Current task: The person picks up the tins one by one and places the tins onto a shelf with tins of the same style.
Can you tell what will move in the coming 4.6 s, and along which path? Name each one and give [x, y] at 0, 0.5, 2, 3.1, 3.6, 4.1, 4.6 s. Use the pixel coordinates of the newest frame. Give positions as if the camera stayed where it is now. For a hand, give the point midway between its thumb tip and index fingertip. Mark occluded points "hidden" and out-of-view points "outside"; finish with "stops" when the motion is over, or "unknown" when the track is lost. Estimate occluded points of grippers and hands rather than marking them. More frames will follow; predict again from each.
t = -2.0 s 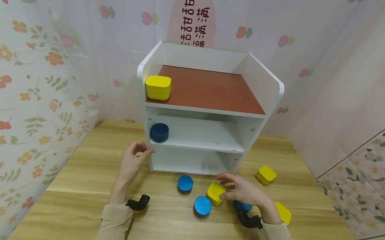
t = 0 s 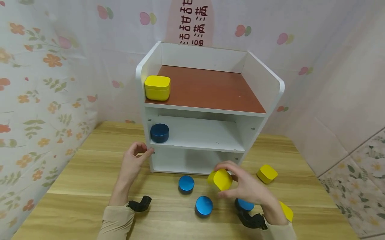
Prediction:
yellow square tin: [220, 180] [220, 174] [203, 93] [192, 92] stops
right hand: [218, 183] [218, 178] [202, 92] [188, 90] [184, 81] [195, 67] [232, 98]

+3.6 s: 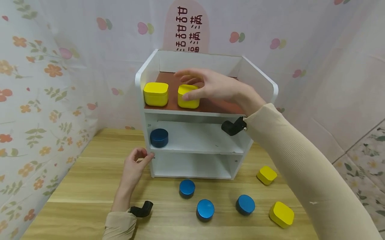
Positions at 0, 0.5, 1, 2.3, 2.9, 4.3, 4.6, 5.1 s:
right hand: [180, 87] [191, 73] [226, 102] [310, 158] [321, 177] [282, 208] stops

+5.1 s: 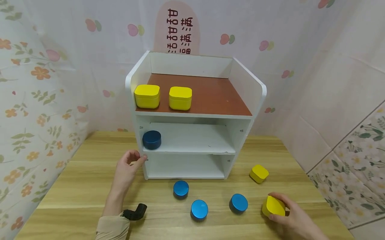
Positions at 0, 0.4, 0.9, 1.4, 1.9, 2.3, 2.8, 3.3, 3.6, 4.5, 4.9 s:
yellow square tin: [274, 207] [266, 198] [239, 186] [228, 144] [220, 116] [216, 97] [215, 96] [212, 99] stops
right hand: [272, 206] [263, 197] [236, 186] [226, 146] [217, 115] [213, 95] [212, 93] [209, 95] [206, 96] [217, 80] [241, 92]

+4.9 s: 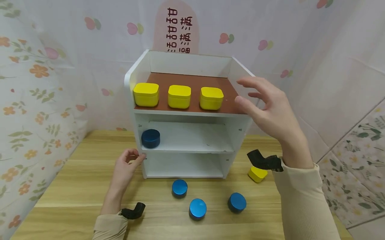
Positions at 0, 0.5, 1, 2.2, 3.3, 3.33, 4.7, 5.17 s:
yellow square tin: [257, 173] [257, 173] [257, 173] [257, 173] [256, 174] [256, 174] [268, 156] [262, 152]
right hand: [240, 91] [278, 119] [272, 142] [269, 159] [259, 172] [259, 172] [271, 155] [267, 152]

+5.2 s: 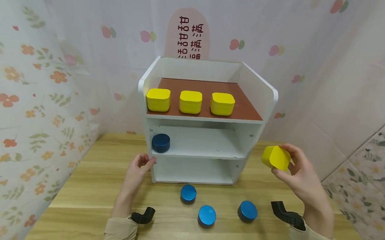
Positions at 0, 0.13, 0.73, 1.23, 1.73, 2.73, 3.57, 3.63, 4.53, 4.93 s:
yellow square tin: [276, 158] [272, 155] [262, 125] [256, 104] [254, 101] [250, 106] stops
right hand: [280, 158] [277, 155] [268, 126] [259, 105] [256, 101] [250, 104] [260, 106] [263, 110] [268, 168] [256, 184]

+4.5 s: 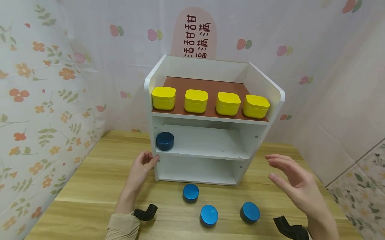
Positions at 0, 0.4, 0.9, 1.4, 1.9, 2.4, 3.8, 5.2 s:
blue round tin: [250, 213] [250, 213] [250, 213] [251, 213] [255, 204] [250, 187] [194, 147] [187, 142]
right hand: [273, 170] [260, 185] [251, 204] [251, 212] [253, 204] [249, 189] [193, 148] [184, 140]

